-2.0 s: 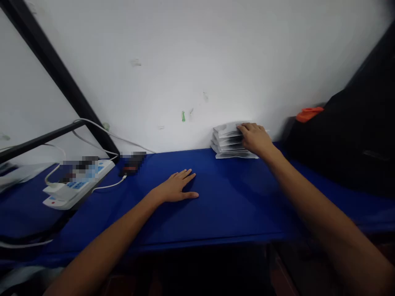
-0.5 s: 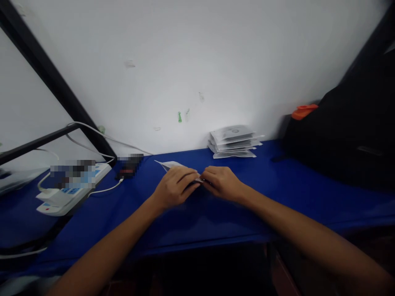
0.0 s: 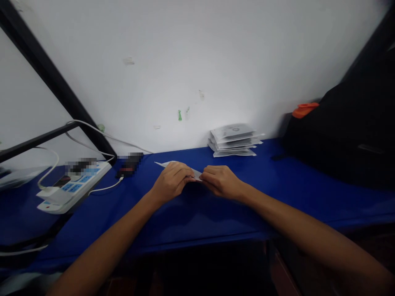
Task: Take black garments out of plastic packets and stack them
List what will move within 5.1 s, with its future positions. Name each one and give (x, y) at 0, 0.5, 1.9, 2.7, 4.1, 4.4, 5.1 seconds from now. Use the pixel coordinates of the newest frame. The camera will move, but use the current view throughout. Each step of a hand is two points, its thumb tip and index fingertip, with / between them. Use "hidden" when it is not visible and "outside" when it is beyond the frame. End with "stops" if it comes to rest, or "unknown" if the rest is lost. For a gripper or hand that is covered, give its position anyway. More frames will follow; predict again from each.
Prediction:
translucent white plastic packet: (183, 169) (190, 169) (194, 167) (187, 169) (188, 156) stops
black garment: hidden hidden (197, 177) (203, 190) (201, 185) stops
left hand: (193, 178)/(194, 177) (171, 161)/(170, 161) (187, 175)/(186, 178) (180, 186)/(185, 174) (187, 186)/(193, 173) unknown
right hand: (202, 181)/(204, 184) (209, 171)/(212, 175) (206, 179)/(199, 171) (223, 185)/(204, 184) (214, 178)/(223, 178) (225, 172)/(226, 171) (225, 179)/(221, 168)

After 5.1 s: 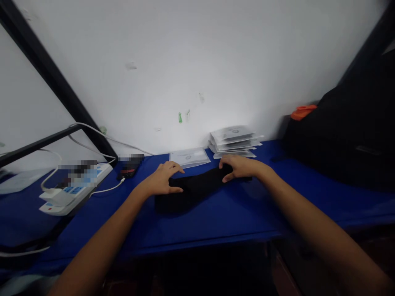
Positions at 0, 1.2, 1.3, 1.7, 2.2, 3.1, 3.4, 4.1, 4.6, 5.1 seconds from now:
black garment: (201, 186) (204, 186) (204, 186) (205, 208) stops
translucent white plastic packet: (233, 132) (233, 132) (233, 132) (233, 132) (233, 133) (197, 163) (194, 163) (180, 173) (195, 170) (194, 158)
left hand: (183, 190)/(185, 175) (182, 192)/(178, 187) (181, 189)/(178, 186) (177, 184)/(180, 187) (187, 200)/(192, 179) (191, 178)/(186, 161) (185, 171)/(186, 170) (195, 182)/(199, 178) (183, 167)/(184, 167) (163, 155)/(164, 155)
right hand: (225, 181)/(221, 169) (231, 181)/(229, 179) (232, 177)/(229, 177) (233, 157)/(233, 160) (242, 143)/(235, 134) (211, 166)/(202, 164) (207, 168)/(202, 167) (205, 180)/(204, 181) (211, 170)/(211, 173) (222, 153)/(221, 155)

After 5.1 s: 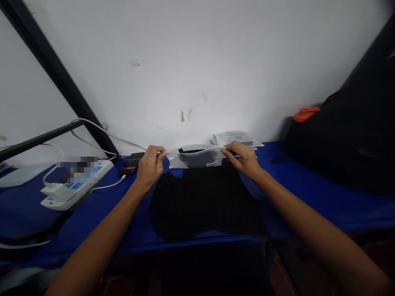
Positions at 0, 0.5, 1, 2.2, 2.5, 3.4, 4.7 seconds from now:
black garment: (197, 156) (197, 162) (200, 167) (207, 168) (203, 177) (202, 179) (204, 185)
left hand: (165, 153)/(166, 153) (176, 159)/(174, 156) (183, 167)/(183, 163) (177, 163)/(175, 160) (175, 164)/(175, 164) (185, 182)/(192, 168) (178, 169)/(177, 166)
right hand: (224, 152)/(223, 154) (221, 154)/(218, 153) (210, 172)/(205, 162) (220, 170)/(214, 160) (215, 176)/(203, 170) (222, 171)/(210, 171) (231, 191)/(225, 180)

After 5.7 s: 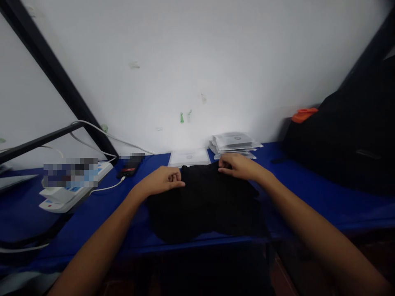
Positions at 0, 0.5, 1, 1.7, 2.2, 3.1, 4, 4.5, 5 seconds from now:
black garment: (204, 187) (204, 194) (208, 203) stops
translucent white plastic packet: (235, 138) (235, 138) (235, 138) (233, 139) (232, 138) (196, 164) (190, 173) (199, 163) (199, 163)
left hand: (184, 184)/(178, 182) (179, 191)/(174, 183) (174, 191)/(175, 192) (181, 204)/(183, 178) (185, 199)/(183, 176) (178, 165)/(178, 163) (191, 178)/(194, 177) (170, 159)/(170, 159) (177, 164)/(176, 162)
right hand: (221, 171)/(222, 168) (229, 182)/(228, 181) (234, 181)/(231, 183) (243, 149)/(237, 138) (238, 145)/(233, 139) (218, 164)/(218, 165) (207, 180)/(205, 182) (226, 155)/(226, 156) (221, 160)/(221, 161)

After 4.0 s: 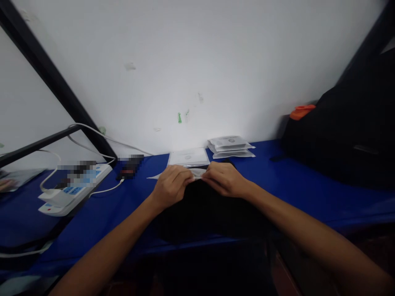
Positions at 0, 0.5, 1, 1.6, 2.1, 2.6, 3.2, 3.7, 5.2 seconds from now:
translucent white plastic packet: (188, 173) (197, 163) (197, 163) (202, 170) (199, 161) (187, 157) stops
black garment: hidden (196, 164) (198, 169) (205, 178) (204, 170) (203, 177) (200, 184) (204, 181) (205, 190)
left hand: (190, 178)/(193, 178) (168, 160)/(169, 160) (175, 165)/(175, 163) (186, 177)/(187, 175) (183, 174)/(184, 169) (175, 169)/(176, 168) (198, 197)/(200, 168) (184, 193)/(191, 165) (175, 175)/(176, 172)
right hand: (206, 180)/(204, 182) (225, 155)/(224, 156) (219, 160)/(220, 161) (209, 188)/(200, 170) (214, 171)/(203, 163) (217, 173)/(202, 166) (216, 186)/(193, 183) (230, 173)/(215, 174) (239, 167)/(230, 169)

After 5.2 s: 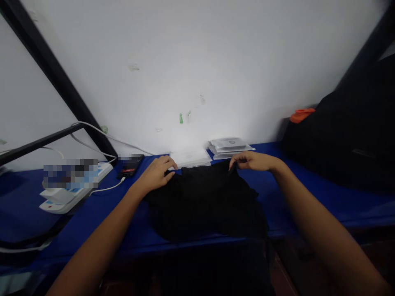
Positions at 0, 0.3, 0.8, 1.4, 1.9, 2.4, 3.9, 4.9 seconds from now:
black garment: (205, 189) (205, 191) (205, 191) (205, 192) (203, 204) stops
translucent white plastic packet: (230, 143) (230, 143) (230, 143) (230, 143) (230, 143) (230, 143) (200, 167) (193, 174)
left hand: (175, 174)/(177, 171) (182, 191)/(186, 187) (174, 167)/(172, 166) (178, 183)/(172, 185) (182, 201)/(181, 188) (188, 228)/(189, 191) (187, 169)/(187, 168) (192, 176)/(194, 177)
right hand: (238, 168)/(230, 170) (230, 164)/(233, 165) (226, 160)/(226, 153) (234, 179)/(232, 177) (220, 201)/(217, 189) (221, 224)/(209, 191) (207, 170)/(208, 162) (204, 181)/(209, 184)

